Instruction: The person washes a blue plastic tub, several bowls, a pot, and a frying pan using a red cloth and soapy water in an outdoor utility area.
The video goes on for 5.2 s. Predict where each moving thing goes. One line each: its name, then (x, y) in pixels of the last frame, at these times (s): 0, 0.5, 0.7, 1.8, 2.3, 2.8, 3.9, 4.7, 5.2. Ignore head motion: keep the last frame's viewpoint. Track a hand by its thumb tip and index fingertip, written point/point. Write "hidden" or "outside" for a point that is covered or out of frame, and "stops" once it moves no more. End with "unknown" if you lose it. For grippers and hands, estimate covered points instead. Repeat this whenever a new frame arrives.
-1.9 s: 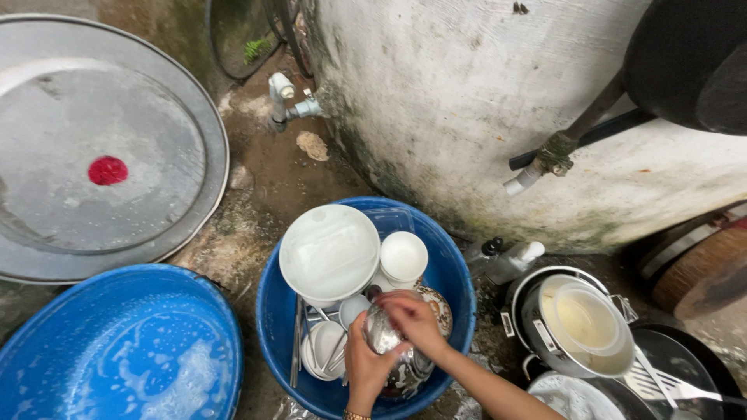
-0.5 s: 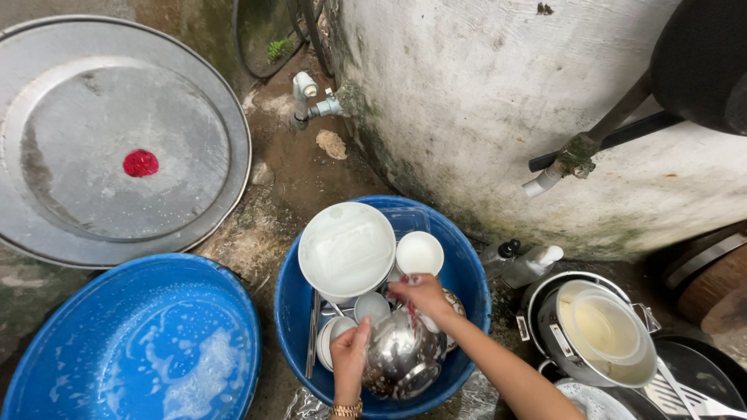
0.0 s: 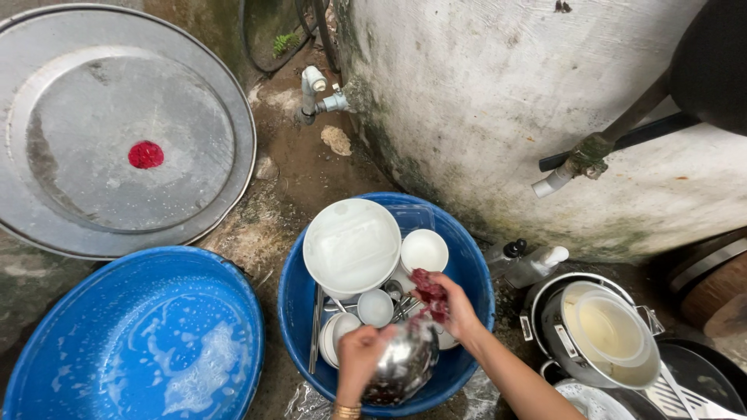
stainless steel bowl: (400, 363) (377, 350) (377, 342) (383, 347) (383, 339) (388, 333) stops
red cloth: (430, 294) (384, 295) (414, 313) (378, 304) (438, 319) (688, 331) (676, 366) (692, 364) (699, 358)
clear plastic container: (609, 327) (609, 327) (609, 327) (609, 327) (609, 327) (609, 327) (626, 331) (644, 337) (639, 336)
left hand: (391, 327)/(379, 349) (331, 330)/(345, 343) (329, 337)/(344, 337) (337, 342)/(353, 340) (344, 332)/(340, 324) (589, 345)/(592, 339) (635, 313)/(620, 313) (651, 299)/(667, 313) (641, 302)/(653, 323)
right hand: (429, 279)/(418, 278) (380, 302)/(375, 303) (416, 315)/(409, 312) (376, 310)/(373, 305) (436, 303)/(433, 322) (710, 317)/(675, 305) (693, 331)/(670, 328) (686, 331)/(675, 325) (681, 334)/(678, 327)

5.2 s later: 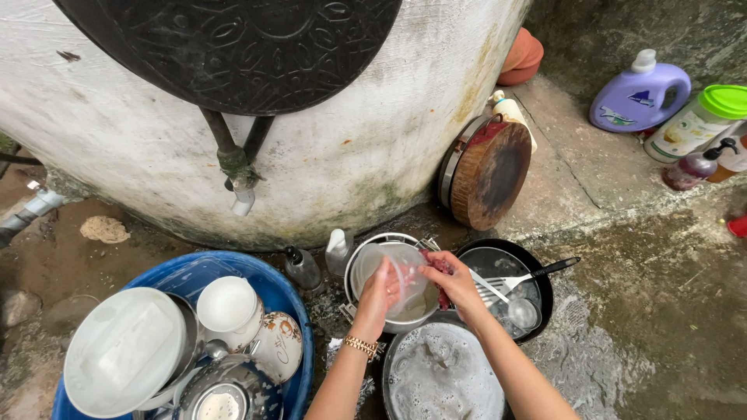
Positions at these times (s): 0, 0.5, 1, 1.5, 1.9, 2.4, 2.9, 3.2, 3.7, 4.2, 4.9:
red cloth: (442, 280) (447, 261) (445, 294) (407, 281) (308, 365) (289, 336) (282, 373) (291, 382) (291, 331) (273, 382) outside
clear plastic container: (404, 283) (409, 277) (406, 280) (378, 286) (327, 331) (302, 341) (287, 345) (291, 351) (288, 340) (280, 355) outside
left hand: (382, 260)/(407, 268) (366, 269)/(381, 265) (364, 265)/(371, 254) (393, 309)/(347, 251) (293, 344)/(296, 306) (281, 362)/(268, 312) (263, 344)/(249, 308) (258, 349)/(263, 315) (268, 357)/(252, 316) (234, 363)/(242, 328) outside
right hand: (422, 269)/(425, 260) (434, 254)/(435, 247) (437, 267)/(430, 269) (407, 262)/(400, 266) (309, 351)/(294, 336) (287, 352)/(278, 354) (288, 343)/(269, 348) (285, 399)/(266, 372) (285, 353)/(284, 331) (276, 399)/(265, 387) outside

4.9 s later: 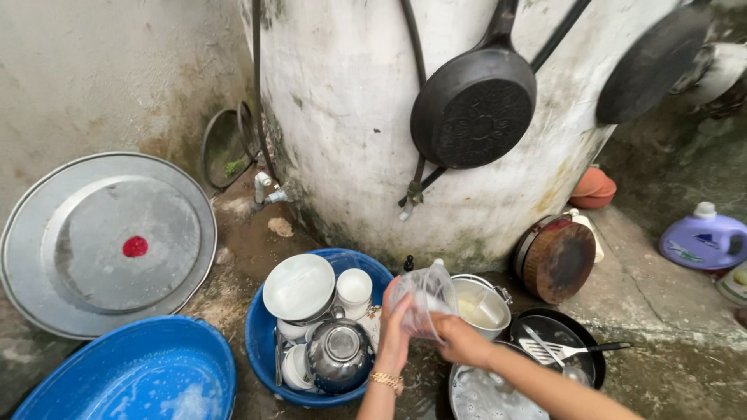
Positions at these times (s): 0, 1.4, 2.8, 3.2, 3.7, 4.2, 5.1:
red cloth: (423, 327) (468, 359) (458, 352) (472, 346) (460, 357) (454, 367) (462, 340)
clear plastic container: (424, 301) (479, 351) (459, 345) (471, 346) (473, 352) (467, 354) (460, 336)
left hand: (411, 295)/(406, 276) (464, 335)/(467, 334) (451, 331)/(447, 323) (468, 344)/(459, 317) (465, 340)/(460, 322) (456, 335)/(452, 327) (449, 325)/(454, 326)
right hand: (436, 339)/(414, 319) (475, 377)/(464, 365) (448, 375)/(443, 359) (475, 342)/(472, 337) (454, 374)/(456, 339) (453, 383)/(444, 359) (462, 370)/(439, 352)

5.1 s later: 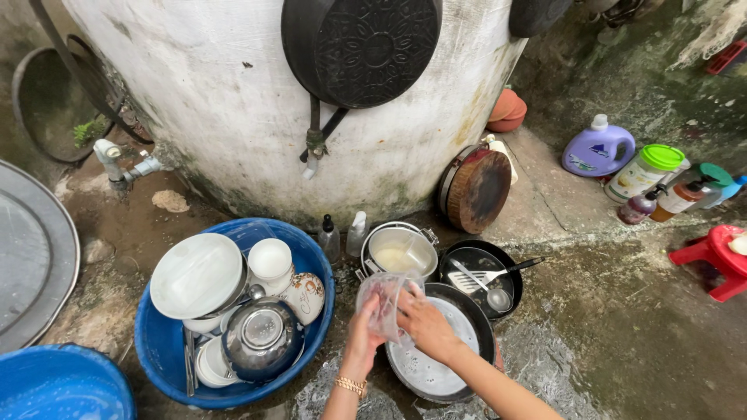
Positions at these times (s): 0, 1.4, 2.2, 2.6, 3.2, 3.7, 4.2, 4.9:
red cloth: (391, 308) (395, 309) (385, 310) (402, 310) (420, 310) (434, 306) (401, 282) (384, 308)
clear plastic container: (389, 306) (391, 311) (381, 312) (390, 322) (395, 301) (377, 311) (376, 308) (373, 305)
left hand: (373, 299)/(382, 294) (385, 321)/(377, 282) (372, 311)/(369, 280) (373, 304)/(388, 298) (350, 302)/(353, 268) (339, 300)/(361, 295) (356, 299)/(363, 304) (355, 298)/(377, 309)
right hand: (395, 341)/(368, 328) (390, 301)/(381, 298) (385, 319)/(380, 291) (413, 328)/(388, 313) (413, 292)/(404, 286) (441, 275)/(426, 285) (396, 279)/(391, 270) (384, 299)/(382, 286)

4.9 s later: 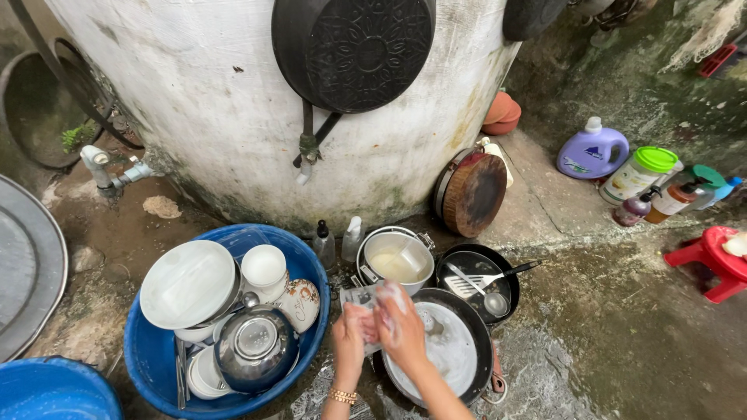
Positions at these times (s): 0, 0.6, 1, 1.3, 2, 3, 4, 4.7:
red cloth: (379, 317) (375, 325) (373, 321) (361, 331) (369, 311) (404, 285) (407, 309) (406, 319)
clear plastic container: (368, 314) (363, 294) (367, 324) (376, 315) (362, 291) (400, 330) (365, 317) (389, 319)
left hand: (349, 307)/(372, 317) (331, 303)/(354, 306) (340, 308)/(368, 311) (329, 310)/(365, 312) (339, 307)/(355, 309) (368, 308)/(377, 306) (322, 309)/(341, 306) (387, 327)/(363, 281)
right hand: (379, 307)/(377, 294) (374, 334)/(381, 306) (353, 289)/(354, 290) (351, 337)/(346, 319) (363, 309)/(372, 287) (404, 281)/(393, 283) (404, 291)/(391, 291) (396, 315)/(392, 309)

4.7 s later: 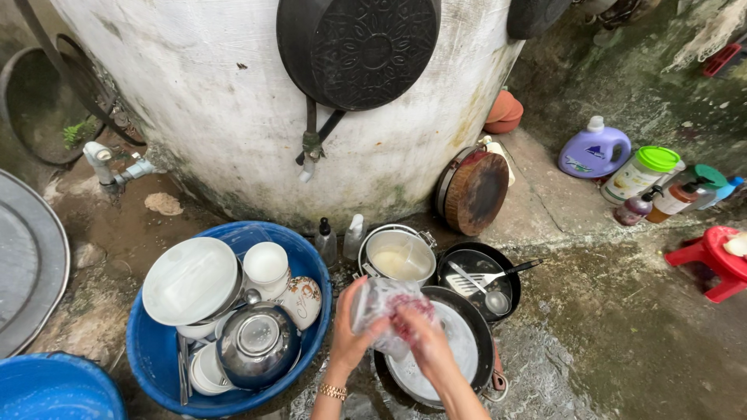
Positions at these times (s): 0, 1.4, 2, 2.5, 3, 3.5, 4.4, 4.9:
red cloth: (407, 315) (402, 339) (398, 314) (412, 336) (409, 327) (381, 320) (373, 321) (434, 322)
clear plastic container: (391, 315) (391, 330) (391, 313) (395, 332) (382, 325) (390, 325) (327, 312) (294, 275)
left hand: (389, 322)/(366, 277) (361, 306)/(380, 299) (396, 333)/(365, 284) (378, 315)/(391, 308) (366, 314)/(365, 295) (358, 312)/(371, 301) (302, 309)/(308, 307) (392, 272)/(389, 264)
right hand: (398, 311)/(394, 306) (409, 358)/(396, 347) (400, 299)/(394, 300) (428, 345)/(416, 342) (408, 347)/(397, 326) (366, 338)/(357, 320) (388, 317)/(380, 302) (449, 312)/(436, 308)

